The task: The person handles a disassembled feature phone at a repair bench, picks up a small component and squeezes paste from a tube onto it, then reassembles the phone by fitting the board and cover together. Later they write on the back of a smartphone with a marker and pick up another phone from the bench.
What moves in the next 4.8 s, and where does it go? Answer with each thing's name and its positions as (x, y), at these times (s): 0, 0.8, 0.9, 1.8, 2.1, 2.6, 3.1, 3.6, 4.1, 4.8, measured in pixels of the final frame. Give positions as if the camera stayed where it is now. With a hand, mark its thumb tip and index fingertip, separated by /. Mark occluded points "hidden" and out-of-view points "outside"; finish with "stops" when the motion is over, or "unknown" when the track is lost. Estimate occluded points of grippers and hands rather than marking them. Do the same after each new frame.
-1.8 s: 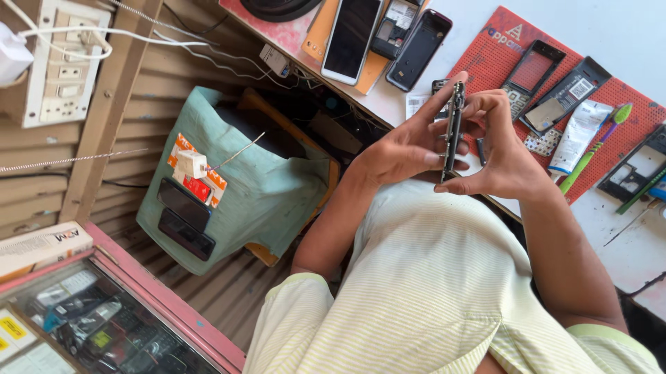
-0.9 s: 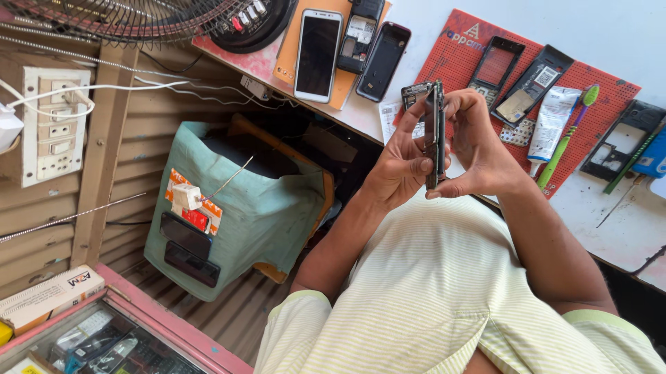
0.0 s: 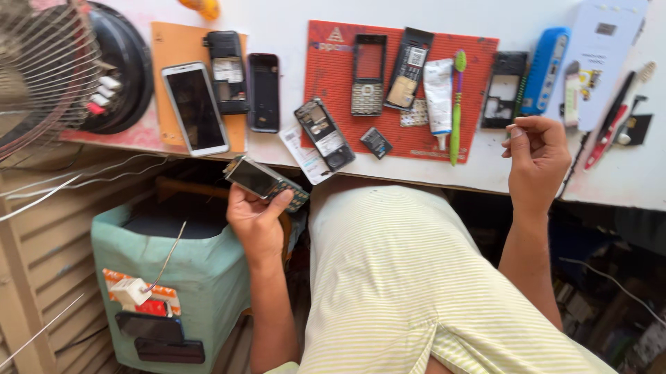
feature phone circuit board with screen: (266, 184) (302, 185) (315, 188) (317, 181) (326, 178) (350, 167) (362, 162) stops
black tweezers: (615, 107) (615, 107) (615, 107) (615, 107) (615, 107) (629, 93) (531, 187) (501, 211) (447, 219) (445, 214)
left hand: (290, 194)/(261, 175) (324, 199)/(306, 180) (332, 203)/(317, 184) (332, 196)/(319, 176) (342, 193)/(330, 174) (365, 188)/(355, 167) (376, 182)/(365, 158) (385, 187)/(375, 161) (385, 184)/(373, 157) (383, 183)/(371, 158)
right hand: (517, 129)/(521, 125) (546, 161)/(550, 156) (540, 154)/(544, 154) (627, 130)/(632, 121) (596, 123)/(607, 115) (606, 121)/(620, 109) (514, 197)/(511, 191) (455, 203)/(458, 194) (412, 201)/(406, 196) (408, 201)/(405, 195)

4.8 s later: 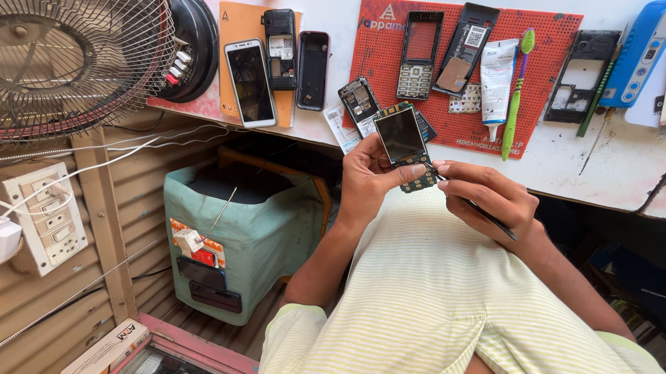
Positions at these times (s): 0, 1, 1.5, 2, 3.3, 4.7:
feature phone circuit board with screen: (405, 146) (407, 146) (406, 146) (408, 149) (404, 147) (389, 151)
black tweezers: (472, 204) (474, 202) (474, 201) (474, 204) outside (653, 164)
left hand: (419, 170)/(410, 143) (423, 167)/(412, 144) (422, 168)/(413, 143) (423, 169)/(414, 144) (417, 167)/(409, 146) (403, 168)/(393, 149)
right hand: (445, 191)/(441, 184) (445, 188)/(444, 182) (445, 190)/(444, 183) (446, 191)/(444, 185) (626, 178)/outside (468, 108)/(478, 81)

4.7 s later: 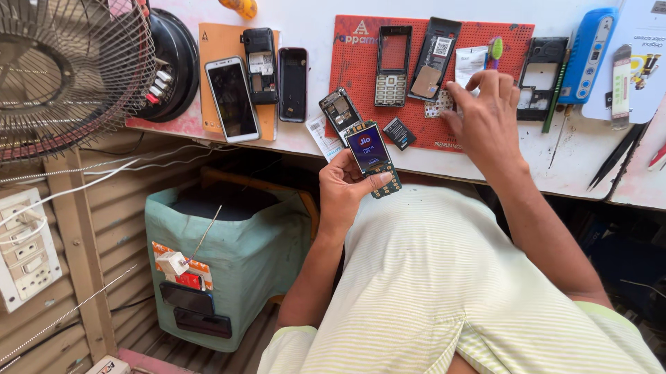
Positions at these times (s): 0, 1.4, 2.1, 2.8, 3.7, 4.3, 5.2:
feature phone circuit board with screen: (373, 159) (373, 155) (408, 119) (416, 106) (421, 112) (446, 100) (419, 63)
white keypad dome sheet: (438, 104) (467, 126) (486, 136) (488, 148) (481, 146) (482, 141) (491, 144)
left hand: (388, 175)/(377, 157) (388, 171)/(378, 152) (415, 140)/(409, 120) (421, 129)/(414, 109) (423, 132)/(416, 112) (445, 122)/(440, 101) (413, 89)/(400, 57)
right hand: (444, 115)/(450, 90) (468, 134)/(480, 125) (480, 144)/(485, 135) (486, 150)/(489, 147) (478, 150)/(481, 143) (479, 147)/(482, 137) (485, 145)/(486, 137)

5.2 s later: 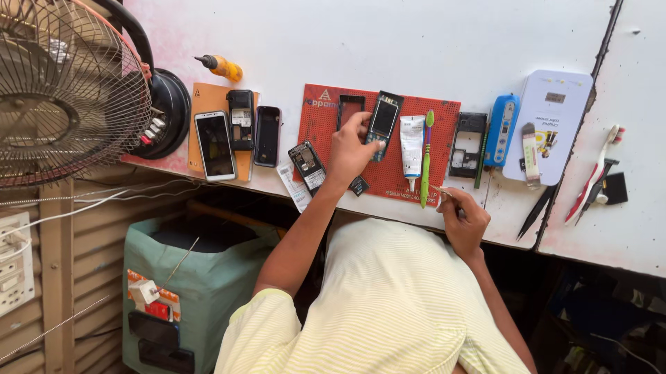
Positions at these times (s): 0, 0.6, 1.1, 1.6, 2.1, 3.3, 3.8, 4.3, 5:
feature phone circuit board with screen: (383, 125) (375, 127) (347, 126) stops
white keypad dome sheet: (444, 195) (440, 196) (449, 184) (422, 183) (370, 177) (412, 165) (408, 161) (369, 143) (384, 155)
white glue tube with blue band: (412, 148) (412, 148) (412, 148) (412, 148) (413, 143) (398, 159) (393, 157) (352, 142) (448, 151)
small white tube cap: (411, 185) (411, 185) (411, 185) hidden hidden (431, 186) (429, 178) (426, 178) (418, 137)
left hand: (381, 144)/(371, 118) (374, 141)/(361, 114) (351, 139)/(336, 118) (368, 154)/(350, 131) (367, 169)/(367, 171) (402, 160)/(406, 159) (399, 158)/(401, 157) (358, 138)/(361, 138) (373, 152)/(374, 150)
right hand: (445, 196)/(445, 189) (442, 195)/(443, 187) (452, 189)/(452, 185) (430, 188)/(442, 176) (406, 179)/(421, 156) (434, 182)/(430, 182) (435, 178)/(438, 179) (424, 180)/(428, 172) (443, 169)/(440, 150)

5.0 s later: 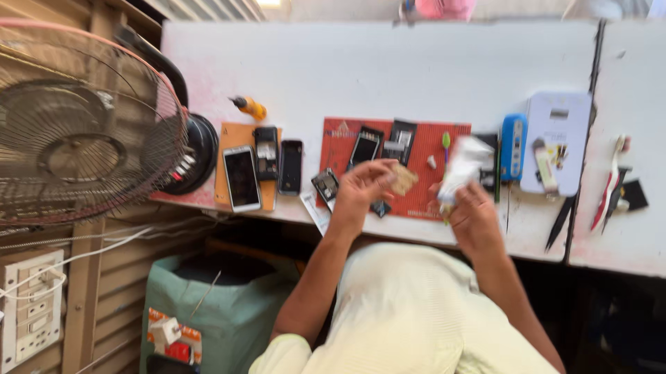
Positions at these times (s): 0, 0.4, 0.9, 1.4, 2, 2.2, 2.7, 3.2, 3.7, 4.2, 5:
white keypad dome sheet: (402, 180) (412, 170) (414, 179) (404, 168) (409, 169) (409, 171) (410, 175) (413, 187) stops
white glue tube with blue band: (463, 171) (523, 198) (505, 190) (501, 189) (507, 189) (504, 186) (520, 189) (510, 209) (495, 209) (492, 211) (492, 220)
left hand: (390, 178)/(392, 175) (400, 173)/(403, 160) (406, 175)/(412, 163) (408, 167)/(407, 159) (410, 167)/(411, 158) (409, 165)/(413, 160) (410, 171)/(412, 161) (412, 185)/(412, 172) stops
right hand: (458, 190)/(453, 173) (531, 194)/(506, 177) (527, 184)/(492, 179) (528, 180)/(488, 174) (525, 178)/(489, 174) (519, 175)/(489, 166) (534, 182)/(503, 170) (507, 207)/(493, 183) (490, 207)/(477, 181) (487, 208)/(474, 184) (485, 217)/(473, 195)

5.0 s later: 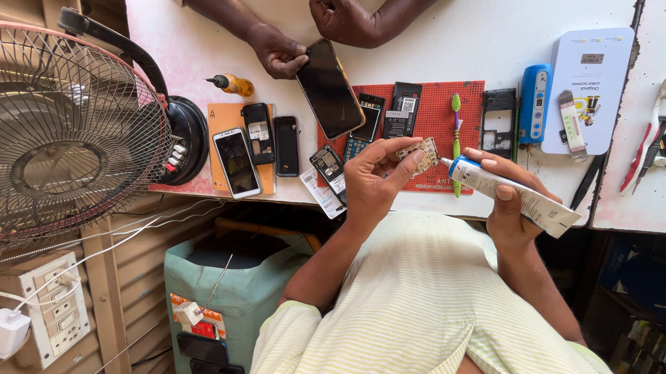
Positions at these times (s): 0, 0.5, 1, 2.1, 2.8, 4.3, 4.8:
white keypad dome sheet: (418, 156) (414, 146) (414, 141) (427, 146) (427, 148) (429, 151) (432, 153)
white glue tube with blue band: (510, 194) (545, 187) (539, 198) (503, 208) (511, 201) (528, 197) (537, 190)
left hand: (419, 157)/(418, 141) (406, 149)/(401, 142) (409, 149)/(401, 141) (421, 158)/(412, 148) (422, 160)/(415, 149) stops
right hand: (502, 189)/(488, 163) (546, 176)/(526, 164) (537, 194)/(521, 174) (495, 205)/(481, 175) (506, 194)/(492, 168) (520, 194)/(508, 165) (530, 187)/(521, 159)

